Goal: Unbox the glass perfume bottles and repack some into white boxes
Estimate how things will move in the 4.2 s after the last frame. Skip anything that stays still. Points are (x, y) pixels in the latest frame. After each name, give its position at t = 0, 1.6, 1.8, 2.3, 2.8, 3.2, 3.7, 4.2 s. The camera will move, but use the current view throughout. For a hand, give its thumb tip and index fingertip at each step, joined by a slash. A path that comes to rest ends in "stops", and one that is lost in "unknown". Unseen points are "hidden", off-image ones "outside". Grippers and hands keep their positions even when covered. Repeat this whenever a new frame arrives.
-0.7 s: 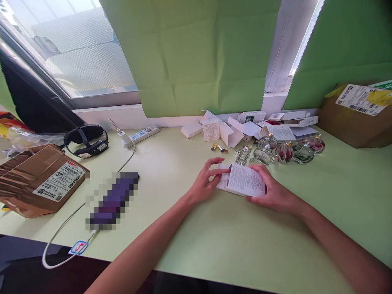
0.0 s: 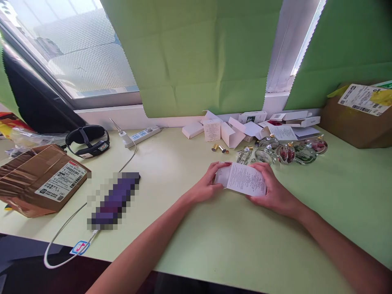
white perfume box with green picture: (245, 180) (244, 184) (247, 182) (296, 200) (311, 106) (274, 114) stops
white cardboard insert: hidden (220, 182) (215, 175) (227, 179) (221, 179) (216, 171) (192, 139) (189, 148)
round glass perfume bottle, green design: hidden hidden hidden (235, 193) (235, 191) (231, 189) (248, 179) (241, 184)
silver bottle cap: hidden hidden hidden hidden (218, 188) (216, 193) (236, 165) (226, 177)
left hand: (221, 187)/(231, 167) (224, 172)/(226, 177) (216, 167)/(218, 172) (210, 170)/(210, 174) (210, 172)/(219, 169) (208, 161)/(210, 167) (186, 150)/(186, 148) (229, 180)/(230, 178)
right hand: (251, 195)/(247, 168) (249, 200)/(245, 173) (252, 199)/(248, 172) (300, 215)/(291, 186) (318, 111)/(355, 74) (237, 210)/(223, 184) (251, 172)/(239, 166) (234, 189)/(227, 177)

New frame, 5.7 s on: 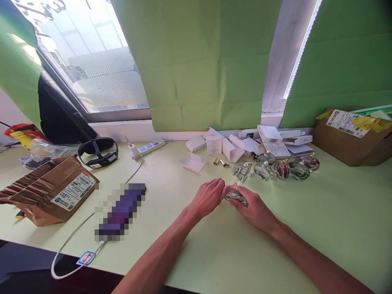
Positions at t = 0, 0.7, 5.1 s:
round glass perfume bottle, green design: (236, 196) (233, 188) (225, 179)
left hand: (228, 188)/(223, 195) (207, 175)/(207, 170) (210, 176)/(212, 177)
right hand: (231, 199)/(227, 188) (230, 189)/(231, 183) (237, 140)/(237, 139)

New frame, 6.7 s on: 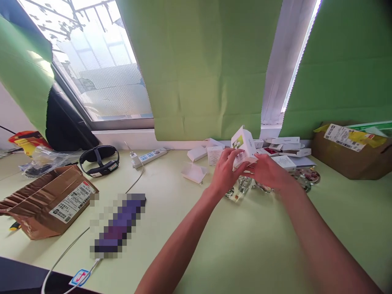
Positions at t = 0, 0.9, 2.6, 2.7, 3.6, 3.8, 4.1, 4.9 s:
white perfume box with green picture: (244, 145) (248, 144) (264, 156) stops
white perfume box with red picture: (282, 148) (282, 148) (285, 143) (281, 144) (250, 148) (250, 145) (281, 135) (284, 160)
left hand: (247, 163)/(245, 152) (235, 161)/(230, 155) (237, 161)/(237, 160) (245, 165)/(243, 162) (237, 162)/(234, 153) (233, 159)/(227, 158) (232, 154)/(226, 148) (198, 152)/(196, 145)
right hand: (253, 154)/(243, 152) (240, 156)/(242, 145) (282, 140)/(287, 130) unknown

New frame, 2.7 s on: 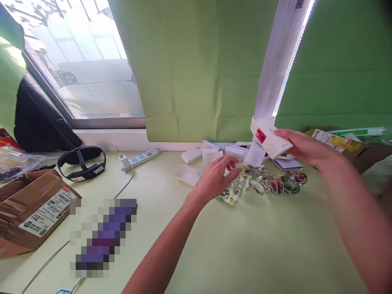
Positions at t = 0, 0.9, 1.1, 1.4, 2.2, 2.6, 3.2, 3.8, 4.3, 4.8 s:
white perfume box with red picture: (273, 148) (246, 153) (246, 149) (273, 139) (276, 163) stops
white perfume box with amber picture: (210, 156) (210, 156) (210, 156) (210, 156) (210, 156) (210, 156) (216, 154) (220, 141) (263, 219) (258, 220)
left hand: (242, 169)/(240, 166) (234, 166)/(231, 158) (230, 163)/(224, 163) (229, 159)/(223, 152) (193, 155)/(191, 147) (191, 155)/(188, 153) (211, 156)/(211, 149) (209, 139)/(207, 136) (238, 202)/(238, 193) (222, 194)/(214, 177)

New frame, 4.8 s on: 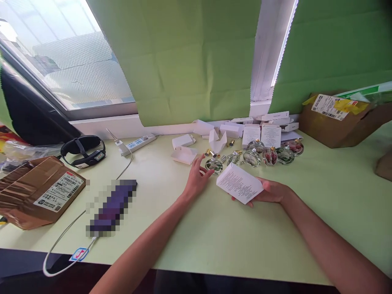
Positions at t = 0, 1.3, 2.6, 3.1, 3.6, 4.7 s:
white perfume box with amber picture: (239, 183) (231, 186) (232, 179) (231, 181) (230, 186) (234, 176)
left hand: (214, 168)/(207, 153) (224, 178)/(228, 168) (215, 176)/(220, 164) (222, 176)/(215, 178) (216, 169)/(214, 175) (215, 178)/(221, 185)
right hand: (267, 185)/(233, 184) (241, 185)/(234, 170) (235, 195)/(235, 167) (235, 198)/(233, 169) (235, 203)/(228, 173) (233, 190)/(236, 165)

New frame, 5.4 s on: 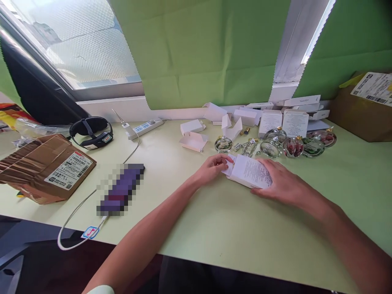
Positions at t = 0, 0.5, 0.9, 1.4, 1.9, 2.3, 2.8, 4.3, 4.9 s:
white perfume box with amber picture: (251, 172) (252, 137) (253, 99) (253, 99) (253, 99) (253, 99) (253, 99) (247, 108) (276, 91)
white cardboard insert: (230, 168) (246, 178) (246, 172) (243, 168) (222, 114) (217, 115) stops
round glass perfume bottle, amber design: hidden hidden (251, 184) (252, 190) (289, 186) (265, 182) (274, 172) (262, 169) (262, 169)
gold bottle cap: hidden hidden (235, 178) (233, 185) (267, 172) (251, 166) (206, 168) (206, 168) hidden
left hand: (229, 167)/(234, 164) (227, 172)/(233, 169) (231, 165)/(230, 170) (234, 163)/(232, 162) (219, 99)/(210, 89) (250, 157)/(250, 163) (214, 132)/(214, 127) (211, 166)/(217, 168) (251, 109)/(242, 109)

